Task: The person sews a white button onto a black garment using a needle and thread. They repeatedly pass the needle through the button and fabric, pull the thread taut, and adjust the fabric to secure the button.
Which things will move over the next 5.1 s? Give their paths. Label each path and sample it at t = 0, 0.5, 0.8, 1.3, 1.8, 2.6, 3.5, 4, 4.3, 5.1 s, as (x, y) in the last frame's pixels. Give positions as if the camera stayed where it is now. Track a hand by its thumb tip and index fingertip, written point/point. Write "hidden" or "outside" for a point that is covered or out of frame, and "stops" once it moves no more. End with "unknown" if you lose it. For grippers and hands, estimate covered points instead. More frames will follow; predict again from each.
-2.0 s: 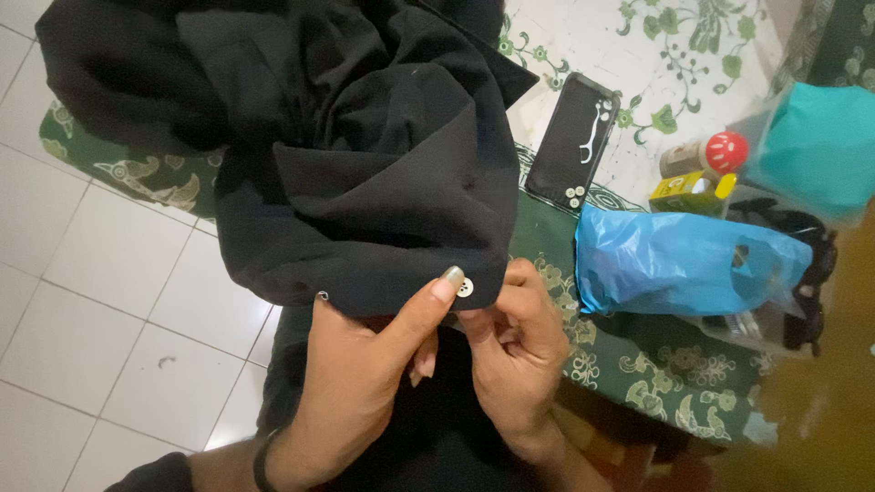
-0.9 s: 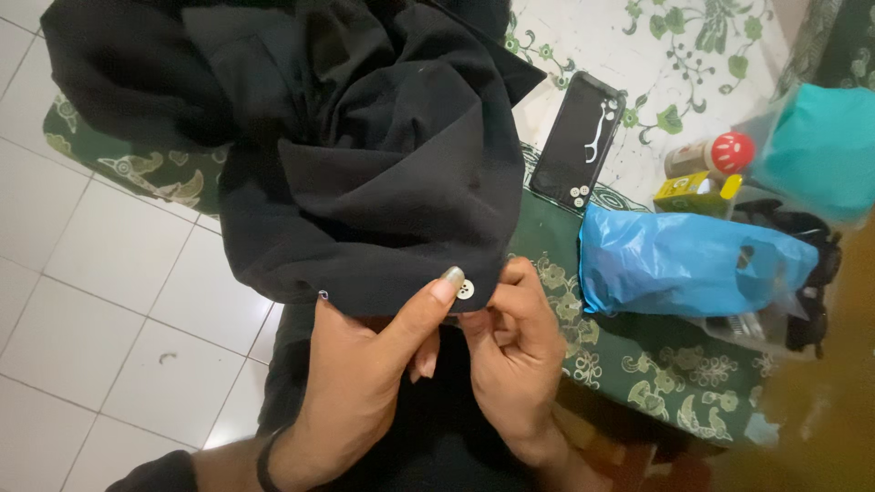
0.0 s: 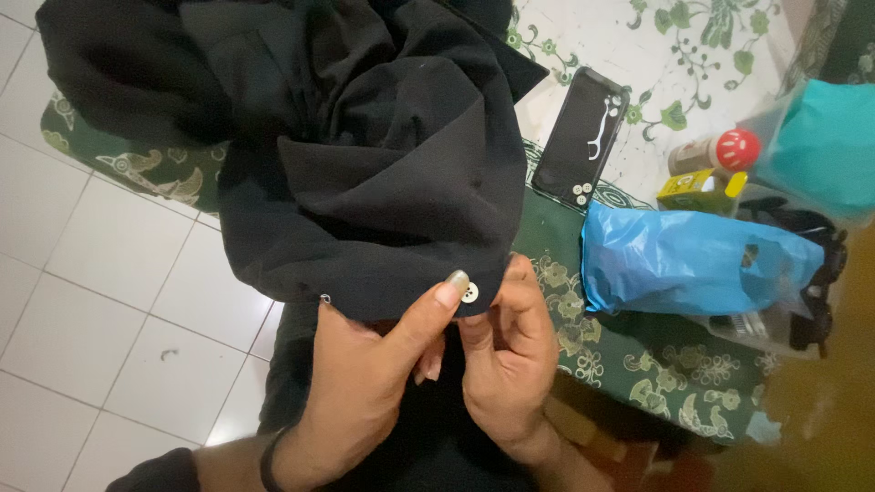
left hand: (451, 292)/(446, 300) (449, 289)/(439, 308) (448, 287)/(439, 290) (447, 287)/(437, 293) (450, 288)/(440, 300) (452, 290)/(446, 310) (452, 290)/(444, 314) (456, 295)/(444, 320) (461, 291)/(452, 314) (460, 291)/(448, 327)

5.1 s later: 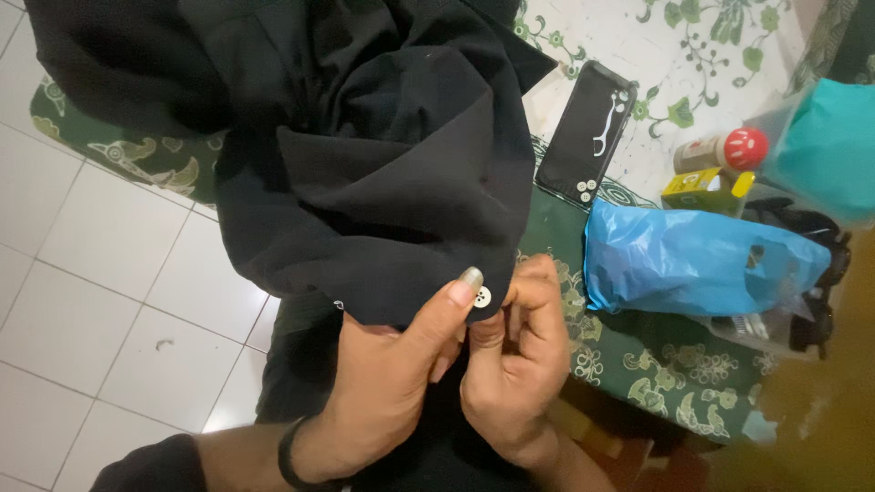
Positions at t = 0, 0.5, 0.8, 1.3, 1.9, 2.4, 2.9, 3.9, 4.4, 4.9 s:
white four-hole button: (481, 297) (458, 279) (458, 274) (458, 272) (460, 275) (463, 281) (465, 283) (460, 277) (461, 277) (466, 286)
left hand: (466, 287)/(454, 324) (443, 270)/(433, 314) (441, 261)/(425, 304) (440, 262)/(421, 302) (443, 265)/(431, 307) (453, 270)/(443, 300) (449, 271)/(441, 306) (440, 266)/(429, 311) (440, 264)/(431, 307) (450, 277)/(446, 299)
right hand: (475, 301)/(482, 302) (450, 315)/(463, 304) (458, 306)/(461, 298) (458, 308)/(459, 295) (459, 303)/(466, 297) (468, 298)/(486, 296) (455, 302)/(468, 297) (461, 315)/(461, 305) (458, 306)/(466, 299) (461, 304)/(470, 302)

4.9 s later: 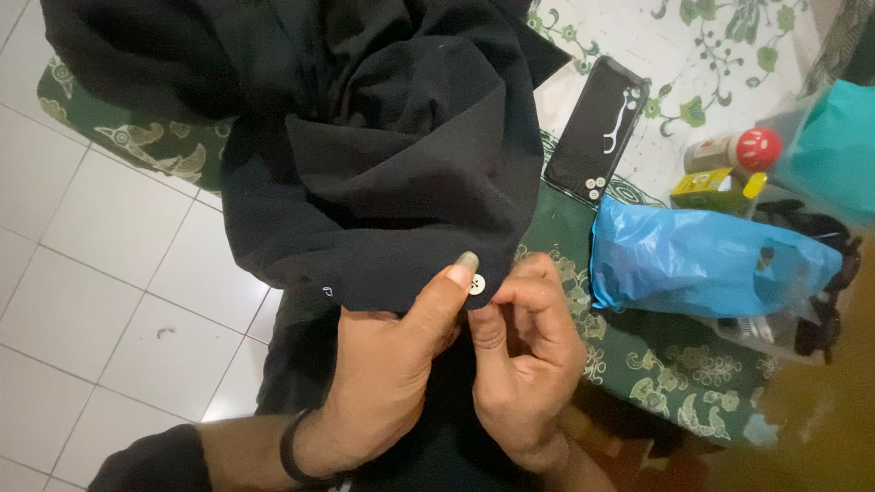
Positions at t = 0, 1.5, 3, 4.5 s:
white four-hole button: (474, 284) (477, 289) (482, 291) (481, 331)
left hand: (458, 275)/(454, 297) (461, 283)/(464, 299) (467, 324)/(459, 300) (469, 362)/(467, 339)
right hand: (468, 301)/(478, 300) (469, 302)/(479, 302) (492, 313)/(487, 306) (474, 325)/(483, 325)

